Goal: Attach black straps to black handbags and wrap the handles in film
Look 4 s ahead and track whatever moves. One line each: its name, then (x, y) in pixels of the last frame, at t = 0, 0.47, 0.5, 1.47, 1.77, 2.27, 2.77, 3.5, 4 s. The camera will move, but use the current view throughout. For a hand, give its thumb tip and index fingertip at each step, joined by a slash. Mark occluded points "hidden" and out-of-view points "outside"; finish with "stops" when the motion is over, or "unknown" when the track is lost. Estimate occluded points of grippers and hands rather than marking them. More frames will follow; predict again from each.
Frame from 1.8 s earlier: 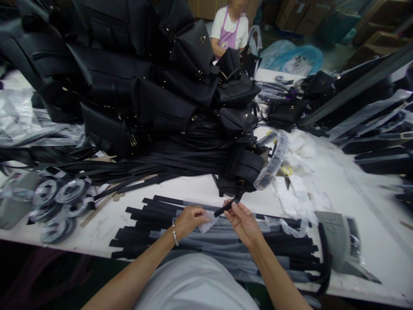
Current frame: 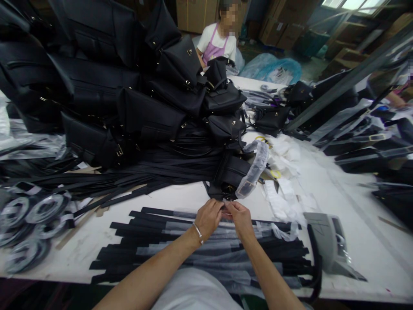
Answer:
clear film sleeve: (223, 208) (218, 217) (216, 218) (221, 210) (221, 209) (224, 211) (221, 209) (221, 209) (218, 222)
left hand: (220, 210)/(225, 206) (215, 209)/(217, 206) (217, 208)/(218, 208) (231, 203)/(225, 206) (231, 204)/(225, 208) (232, 204)/(226, 208) (228, 206)/(223, 211) (224, 208)/(221, 213) (225, 209)/(226, 217)

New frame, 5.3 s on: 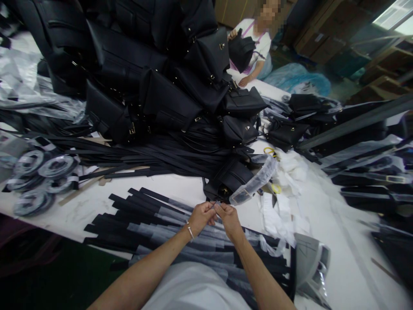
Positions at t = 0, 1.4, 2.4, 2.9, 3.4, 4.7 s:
black handbag with film-wrapped handle: (232, 181) (272, 201) (258, 202) (260, 194) (263, 197) (263, 197)
clear film sleeve: (215, 209) (219, 147) hidden hidden hidden hidden
left hand: (218, 210)/(216, 213) (242, 155)/(241, 157) (241, 250)/(253, 248) (235, 220)/(253, 216) (229, 239)/(245, 234) (241, 225)/(238, 223)
right hand: (215, 204)/(213, 210) (316, 223)/(302, 218) (283, 229)/(284, 222) (283, 230)/(282, 229) (287, 228)/(284, 229) (290, 237)/(291, 235)

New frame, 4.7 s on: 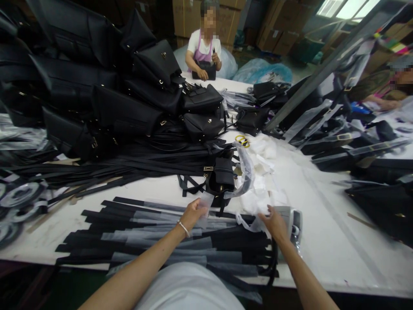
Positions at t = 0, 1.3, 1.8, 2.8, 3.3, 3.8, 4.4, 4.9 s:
clear film sleeve: (205, 207) (200, 228) (199, 233) (221, 215) (217, 218) (216, 217) (216, 207) (213, 208)
left hand: (208, 209)/(207, 208) (201, 223)/(199, 229) (200, 228)/(199, 233) (217, 201)/(217, 204) (217, 202)/(216, 206) (213, 200)/(214, 204) (215, 207)/(218, 201) (214, 222)/(216, 225)
right hand: (261, 210)/(264, 209) (223, 211)/(224, 209) (219, 213)/(219, 215) (229, 206)/(226, 204) (219, 199)/(220, 202) (216, 198)/(217, 201) (215, 197)/(216, 201) (214, 194)/(218, 199)

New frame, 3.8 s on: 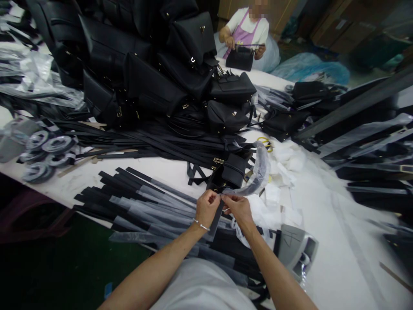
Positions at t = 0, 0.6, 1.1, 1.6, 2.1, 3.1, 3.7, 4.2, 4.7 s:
clear film sleeve: (217, 215) (220, 204) (217, 205) (214, 212) (220, 198) (220, 198) (220, 202) (219, 203) (217, 206)
left hand: (219, 196)/(219, 201) (219, 204)/(223, 200) (214, 219)/(215, 223) (221, 197)/(221, 205) (224, 199)/(220, 206) (225, 199)/(222, 204) (222, 202)/(219, 209) stops
right hand: (222, 195)/(222, 199) (222, 194)/(222, 198) (221, 191)/(224, 198) (223, 192)/(223, 200) (298, 252)/(289, 250) (306, 307)/outside (238, 218)/(237, 224) (222, 201)/(225, 208) (219, 201)/(220, 204)

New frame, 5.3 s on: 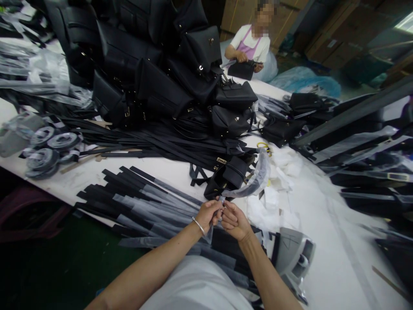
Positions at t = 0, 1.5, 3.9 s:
black handbag with film-wrapped handle: (232, 176) (231, 177) (350, 184)
left hand: (223, 201)/(222, 209) (218, 203)/(219, 212) (189, 237)/(201, 233)
right hand: (226, 203)/(223, 207) (221, 204)/(221, 210) (350, 285)/(340, 280)

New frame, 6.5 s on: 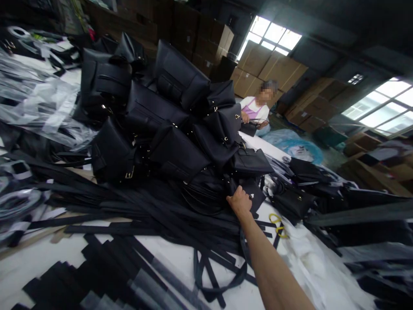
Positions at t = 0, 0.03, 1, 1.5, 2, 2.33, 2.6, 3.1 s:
black handbag with gold clasp: (246, 193) (247, 193) (226, 266) (227, 267) (227, 271) (228, 271) (231, 266) (231, 262)
right hand: (228, 197)/(237, 188) (230, 198)/(237, 191) (247, 277)/(246, 271) (245, 271)/(244, 267) (247, 273)/(248, 275) (247, 280)/(248, 281) (242, 274)/(245, 278) (241, 270)/(243, 277)

